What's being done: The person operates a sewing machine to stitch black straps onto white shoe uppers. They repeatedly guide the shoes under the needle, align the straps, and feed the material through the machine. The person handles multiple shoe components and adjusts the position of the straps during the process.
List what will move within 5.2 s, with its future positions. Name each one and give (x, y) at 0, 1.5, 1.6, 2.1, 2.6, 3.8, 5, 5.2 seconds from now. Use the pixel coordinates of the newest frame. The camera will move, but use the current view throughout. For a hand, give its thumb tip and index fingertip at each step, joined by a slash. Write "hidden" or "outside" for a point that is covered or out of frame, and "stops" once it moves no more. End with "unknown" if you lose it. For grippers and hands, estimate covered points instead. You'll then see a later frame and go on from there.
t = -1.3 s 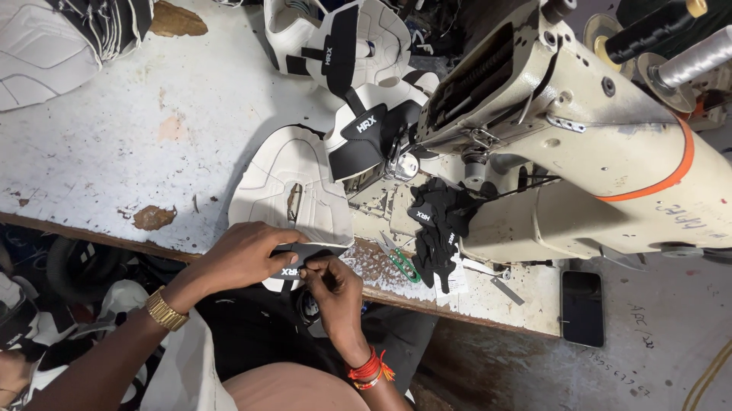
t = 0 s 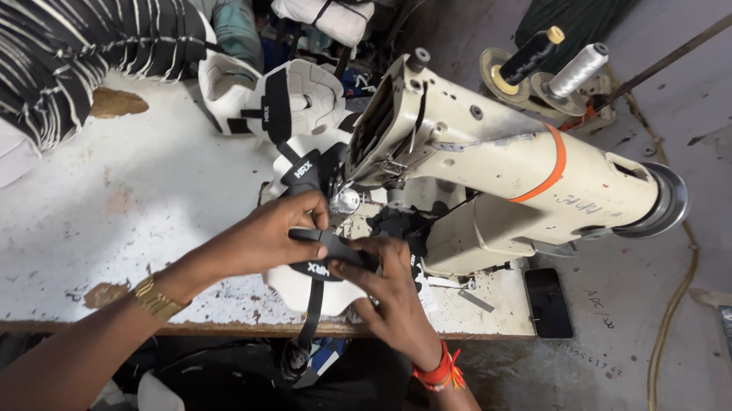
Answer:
white shoe upper with black HRX strap: (315, 260) (306, 218) (306, 218) (303, 220) (305, 214) (310, 214) (307, 224) (308, 226)
left hand: (325, 253)/(319, 233) (324, 206)/(318, 193) (320, 206)/(318, 194) (316, 206)/(322, 189) (317, 193)/(336, 177) (322, 189)/(326, 172) (305, 186)/(314, 162) (307, 184)/(311, 161)
right hand: (356, 298)/(334, 263) (360, 241)/(331, 206) (362, 241)/(331, 206) (355, 253)/(332, 214) (338, 259)/(331, 210) (311, 256)/(319, 205) (358, 241)/(340, 211) (358, 239)/(341, 211)

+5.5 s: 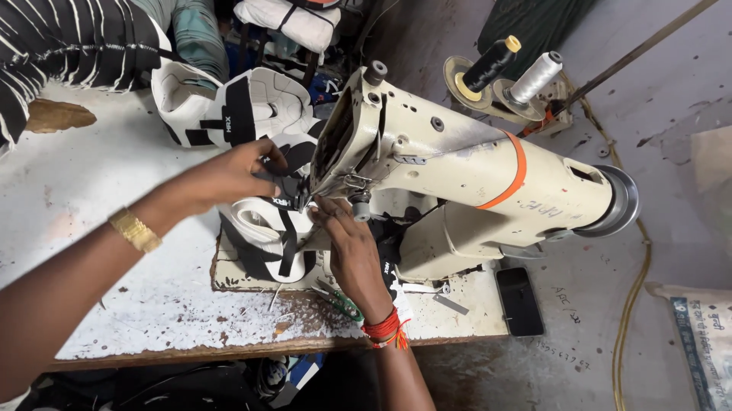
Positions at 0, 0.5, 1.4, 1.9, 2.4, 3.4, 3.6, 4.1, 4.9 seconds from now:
white shoe upper with black HRX strap: (274, 228) (291, 241) (306, 238) (306, 242) (310, 235) (310, 235) (310, 235) (329, 232) (298, 236)
white shoe upper with black HRX strap: (295, 148) (259, 166) (234, 200) (234, 200) (236, 214) (196, 119) (282, 92) hidden hidden
green-handled thread snips: (345, 304) (347, 298) (351, 289) (352, 293) (379, 316) (277, 304) (285, 309) (330, 309) (330, 309)
left hand: (278, 193)/(284, 171) (297, 222)/(300, 204) (300, 223)/(297, 207) (301, 226)/(295, 207) (223, 223)/(207, 205) (176, 160)/(145, 128) (247, 164)/(195, 128) (300, 244)/(293, 194) (297, 225)/(300, 209)
right hand: (340, 241)/(316, 210) (338, 245)/(316, 220) (358, 301)/(357, 284) (354, 305)/(363, 286) (366, 324)/(383, 300) (279, 318)/(286, 293) (289, 322)/(296, 300) (371, 275)/(371, 280) (338, 226)/(334, 228)

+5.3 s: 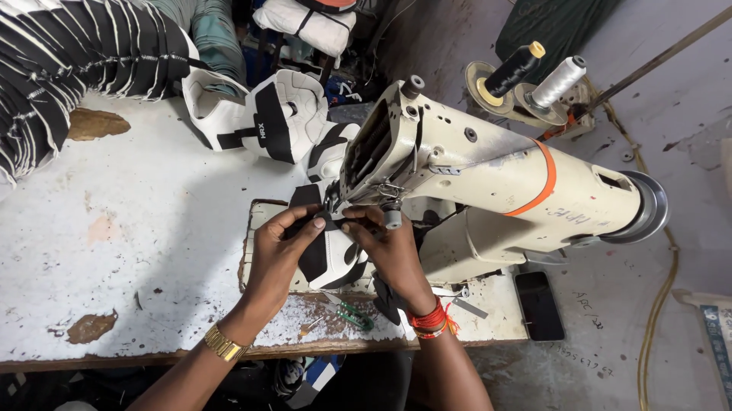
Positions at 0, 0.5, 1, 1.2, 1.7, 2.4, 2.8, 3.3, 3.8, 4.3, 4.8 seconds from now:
white shoe upper with black HRX strap: (329, 240) (329, 239) (335, 237) (336, 237) (335, 239) (336, 238) (337, 241) (331, 239) (329, 234) (328, 229) (331, 221)
left hand: (322, 224)/(325, 211) (325, 223)/(323, 210) (321, 222)/(321, 211) (321, 223)/(321, 210) (322, 225)/(320, 211) (324, 224)/(321, 212) (323, 224)/(320, 213) (307, 212)/(314, 212) (319, 217)/(314, 211) (319, 213)/(313, 210) (306, 201)/(313, 201)
right hand: (347, 227)/(346, 215) (341, 227)/(347, 218) (358, 210)/(351, 208) (367, 205)/(361, 209) (354, 217)/(354, 211) (359, 216)/(357, 209) (348, 216)/(352, 217) (348, 217)/(357, 223) (346, 222)/(350, 218) (345, 223)/(350, 212) (327, 265)/(338, 240)

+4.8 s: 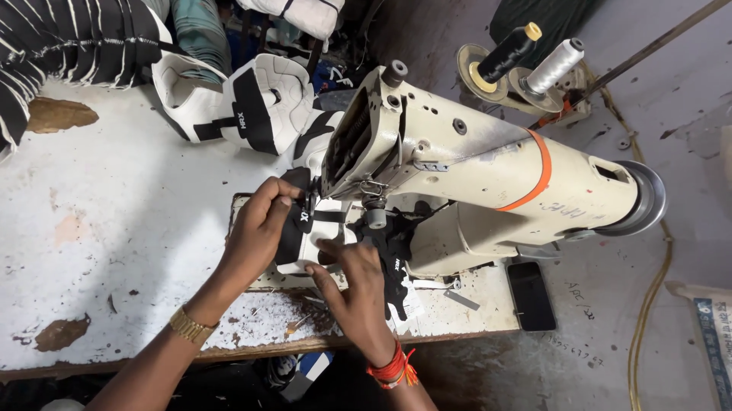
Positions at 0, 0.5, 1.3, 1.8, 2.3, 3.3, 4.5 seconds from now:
white shoe upper with black HRX strap: (310, 226) (308, 224) (300, 208) (297, 208) (287, 217) (283, 226) (288, 217)
left hand: (289, 199)/(296, 199) (289, 196)/(297, 191) (283, 182)/(291, 176) (274, 188)/(282, 186) (282, 235)/(295, 228) (275, 220)/(270, 167) (278, 218)/(260, 184)
right hand: (311, 268)/(322, 242) (309, 262)/(316, 234) (318, 240)/(316, 213) (325, 238)/(319, 211) (323, 247)/(319, 218) (325, 239)/(320, 223) (334, 228)/(316, 197)

